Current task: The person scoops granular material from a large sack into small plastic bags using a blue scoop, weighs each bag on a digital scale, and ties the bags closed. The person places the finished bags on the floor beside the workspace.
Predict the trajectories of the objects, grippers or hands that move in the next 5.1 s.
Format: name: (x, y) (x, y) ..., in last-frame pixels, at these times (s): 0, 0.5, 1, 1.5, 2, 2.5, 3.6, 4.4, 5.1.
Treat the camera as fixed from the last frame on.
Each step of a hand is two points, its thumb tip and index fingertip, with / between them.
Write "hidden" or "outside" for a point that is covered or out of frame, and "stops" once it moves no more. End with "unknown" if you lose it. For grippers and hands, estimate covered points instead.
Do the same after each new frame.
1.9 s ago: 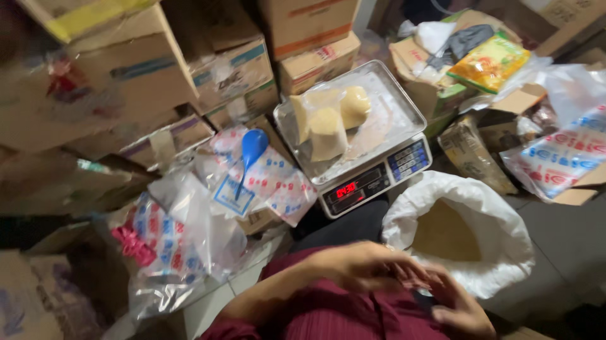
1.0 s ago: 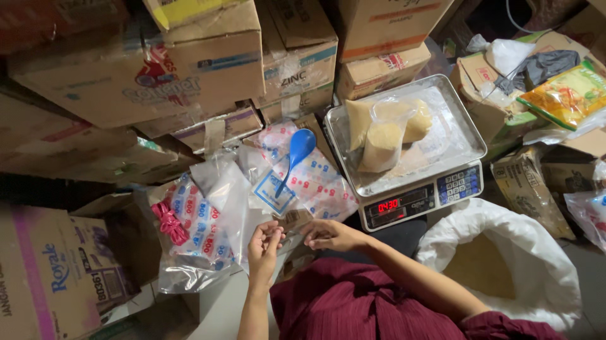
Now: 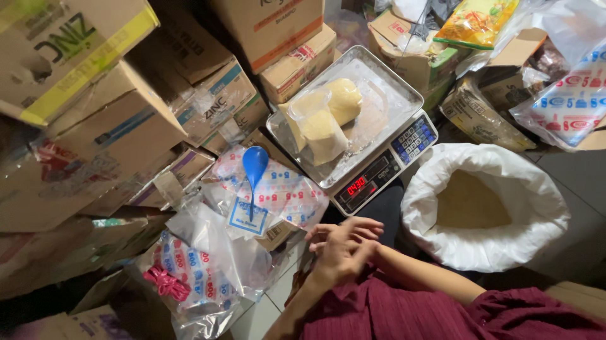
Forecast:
plastic drink cup with panda lid and straw: hidden hidden hidden hidden (381, 273) (305, 266) (230, 275) (234, 279) (237, 272)
left hand: (374, 243)/(377, 222) (436, 279)/(453, 238) (401, 266)/(441, 217) (363, 274)/(414, 234) (307, 272)/(356, 237) (249, 269)/(280, 232) (230, 283)/(201, 244) (231, 289)/(220, 264) (237, 279)/(221, 255)
right hand: (319, 246)/(309, 239) (296, 239)/(292, 232) (293, 229)/(289, 222) (291, 230)/(287, 222) (289, 229)/(285, 222) (279, 234)/(275, 227) (283, 203)/(279, 195) (288, 206)/(282, 197) (293, 206)/(286, 195)

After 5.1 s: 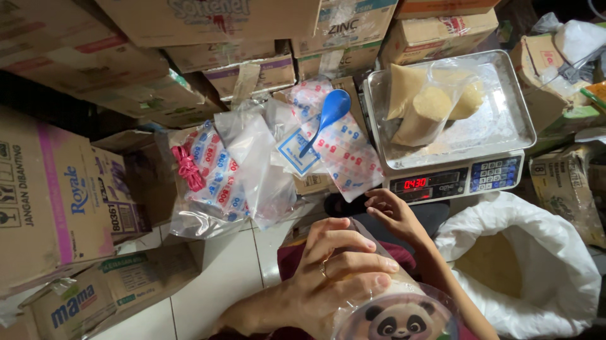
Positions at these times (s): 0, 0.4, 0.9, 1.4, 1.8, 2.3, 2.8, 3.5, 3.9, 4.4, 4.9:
plastic drink cup with panda lid and straw: (390, 307) (409, 308) (434, 309) (444, 311) (421, 251) (437, 33) outside outside outside outside outside
left hand: (377, 308)/(383, 280) (399, 312)/(404, 278) (420, 309)/(434, 280) (438, 319)/(440, 279) (403, 265)/(413, 201) (461, 63)/outside outside outside outside outside outside
right hand: (369, 211)/(366, 197) (378, 215)/(376, 198) (387, 219)/(385, 202) (390, 224)/(388, 208) (393, 217)/(392, 200) (411, 137)/(426, 100) (394, 44)/outside (376, 31)/outside (374, 51)/(387, 2) (404, 127)/(409, 89) (487, 186)/(501, 158)

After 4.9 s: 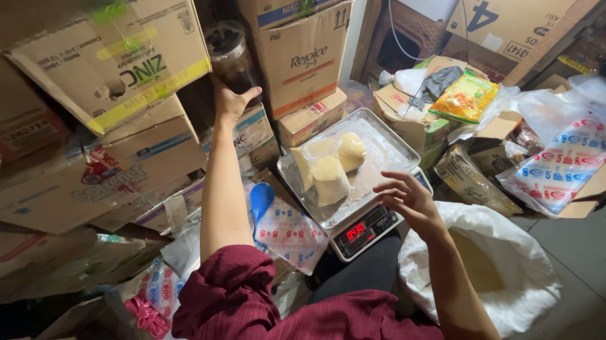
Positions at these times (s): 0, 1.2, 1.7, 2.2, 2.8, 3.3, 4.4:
left hand: (261, 86)/(215, 54) outside outside (378, 265)/(377, 259) (385, 282)/(388, 274) (368, 251)/(355, 250) (345, 291)/(349, 269)
right hand: (386, 199)/(384, 175) (399, 254)/(393, 237) (365, 268)/(363, 247) (299, 323)/(276, 299) (330, 304)/(317, 284) (358, 294)/(345, 273) (392, 272)/(387, 261)

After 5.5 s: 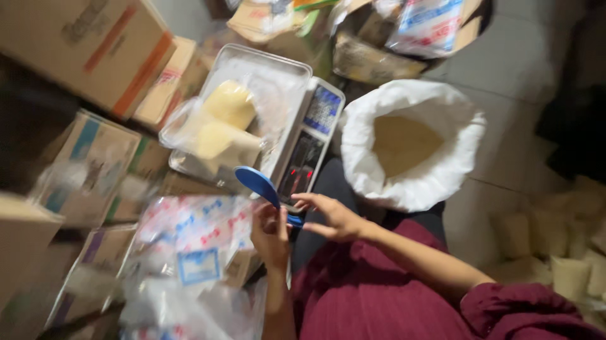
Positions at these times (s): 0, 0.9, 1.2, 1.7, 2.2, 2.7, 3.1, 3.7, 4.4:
blue plastic scoop: (266, 191) (415, 148) (422, 139) (418, 123) (407, 132) (380, 134) (294, 115) (200, 76) (206, 103)
open clear plastic bag of yellow granules: (223, 144) (223, 144) (223, 144) (223, 144) (223, 144) (223, 144) (223, 144) (236, 136) (237, 137)
left hand: (283, 211)/(274, 205) (362, 200)/(360, 189) (355, 200)/(353, 190) (343, 204)/(340, 194) (342, 209)/(339, 198) (326, 198)/(318, 181) (190, 146)/(185, 135) (208, 110)/(196, 91) (207, 113)/(198, 86)
right hand: (308, 227)/(297, 198) (408, 138)/(402, 140) (414, 125)/(407, 133) (406, 136)/(407, 135) (413, 150)/(406, 152) (407, 149)/(403, 150) (342, 116)/(340, 123) (247, 72)/(253, 75) (238, 90)/(251, 85)

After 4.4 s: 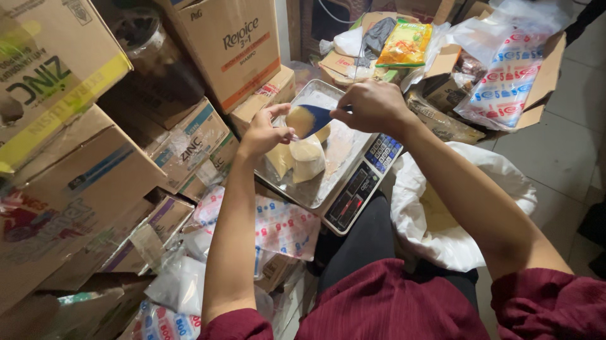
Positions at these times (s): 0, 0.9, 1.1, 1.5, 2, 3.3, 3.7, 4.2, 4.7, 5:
blue plastic scoop: (312, 118) (353, 121) (363, 140) (447, 164) (450, 214) (466, 200) (461, 199) (454, 204) (447, 205) (434, 186)
left hand: (291, 129)/(289, 107) (290, 142)/(268, 124) (292, 161)/(272, 145) (350, 202)/(351, 193) (394, 226)/(396, 217) (388, 228)/(389, 222) (391, 230)/(392, 224) (386, 237)/(387, 230) (383, 239)/(385, 231) (371, 231)/(367, 218)
right hand: (334, 116)/(343, 114) (378, 134)/(378, 133) (391, 154)/(390, 155) (454, 190)/(445, 191) (449, 208)/(443, 207) (459, 199)/(458, 204) (455, 208)/(454, 213) (461, 217)/(455, 224) (457, 218)/(452, 220) (452, 199)/(450, 201)

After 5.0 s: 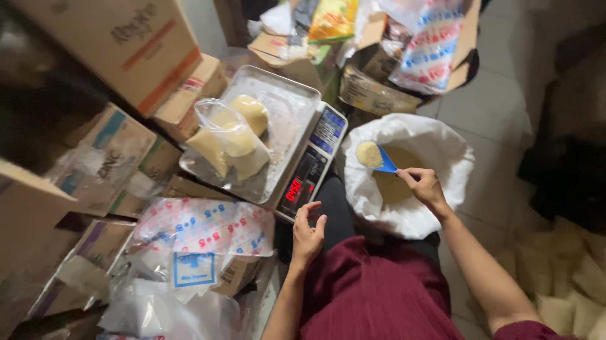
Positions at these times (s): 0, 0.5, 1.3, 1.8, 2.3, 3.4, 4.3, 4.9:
blue plastic scoop: (379, 160) (278, 105) (243, 107) (265, 104) (256, 97) (385, 143) (412, 174) (395, 177)
left hand: (323, 216)/(318, 203) (267, 162)/(219, 147) (255, 146)/(204, 119) (241, 162)/(202, 129) (235, 161)/(195, 127) (261, 167)/(230, 153) (337, 214)/(339, 203) (309, 231)/(310, 222)
right hand: (397, 169)/(396, 171) (310, 112)/(316, 112) (265, 109)/(274, 104) (295, 103)/(302, 104) (284, 98)/(293, 97) (406, 142)/(411, 139) (413, 183)/(419, 172) (376, 185)/(384, 163)

